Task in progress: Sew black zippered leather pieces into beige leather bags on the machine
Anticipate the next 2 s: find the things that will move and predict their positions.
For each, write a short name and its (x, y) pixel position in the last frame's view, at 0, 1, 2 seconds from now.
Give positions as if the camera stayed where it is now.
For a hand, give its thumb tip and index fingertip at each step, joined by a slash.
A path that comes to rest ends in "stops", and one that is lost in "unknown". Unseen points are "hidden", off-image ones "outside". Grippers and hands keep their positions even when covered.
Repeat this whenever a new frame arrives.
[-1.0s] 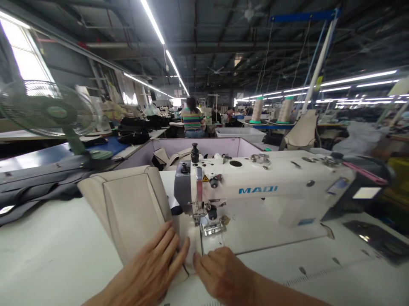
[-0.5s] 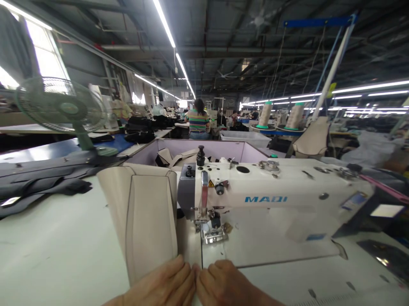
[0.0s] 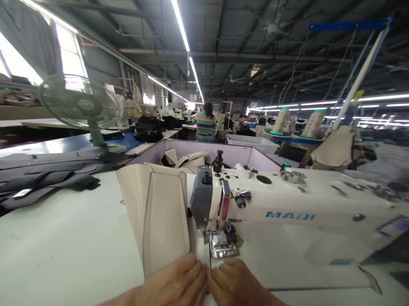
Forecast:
beige leather bag piece with dark seams: (164, 221) (150, 223) (156, 206)
left hand: (202, 285)/(204, 282) (186, 288)/(193, 278) (186, 258)/(197, 247)
right hand: (212, 272)/(213, 288) (218, 279)/(205, 263) (203, 269)/(206, 250)

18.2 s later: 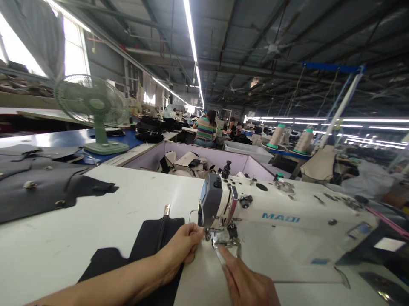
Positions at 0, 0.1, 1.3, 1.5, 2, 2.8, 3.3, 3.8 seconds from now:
beige leather panel with black zippered backing: (201, 276) (202, 277) (205, 297) (204, 293) (202, 284) stops
left hand: (210, 226)/(201, 236) (214, 225)/(202, 234) (215, 283)/(225, 273) (215, 266)/(221, 274) (202, 240)/(206, 245) (200, 238)/(203, 243) stops
right hand: (231, 269)/(219, 248) (233, 258)/(219, 235) (217, 258)/(216, 267) (220, 273)/(224, 286) (227, 234)/(229, 245) (222, 234)/(220, 241) (217, 236)/(222, 244) (214, 238)/(221, 245)

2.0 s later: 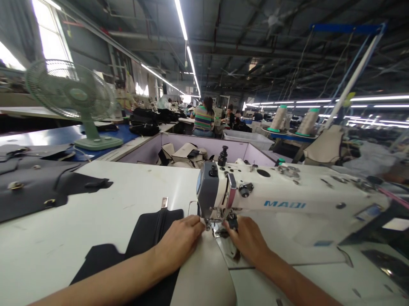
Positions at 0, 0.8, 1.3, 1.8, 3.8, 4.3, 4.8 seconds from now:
beige leather panel with black zippered backing: (203, 274) (203, 273) (203, 272) (203, 274) (204, 260) (202, 263) (204, 267)
right hand: (228, 223)/(230, 233) (222, 223)/(221, 230) (218, 226)/(223, 233) (215, 228)/(222, 234) unknown

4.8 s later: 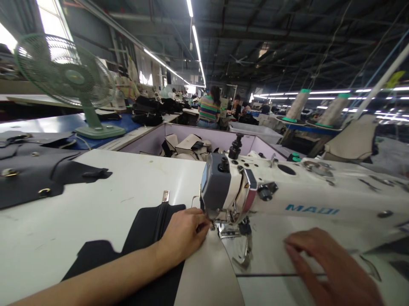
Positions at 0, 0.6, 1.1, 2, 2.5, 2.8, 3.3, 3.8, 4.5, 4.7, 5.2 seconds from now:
beige leather panel with black zippered backing: (208, 272) (207, 270) (207, 272) (209, 272) (207, 273) (207, 273) (207, 286) (206, 270) stops
left hand: (205, 225)/(209, 230) (206, 224)/(210, 228) (208, 229)/(211, 227) (206, 229)/(209, 234) (210, 238)/(203, 229) (213, 234)/(207, 232) (217, 266)/(232, 249) (206, 225)/(211, 234) (203, 221)/(204, 222) (207, 221)/(206, 223) (206, 222)/(210, 226)
right hand: (294, 254)/(289, 246) (220, 226)/(220, 235) (223, 227)/(222, 233) (223, 232)/(220, 234) (224, 235)/(221, 244) (215, 230)/(215, 230) (230, 264)/(229, 267) unknown

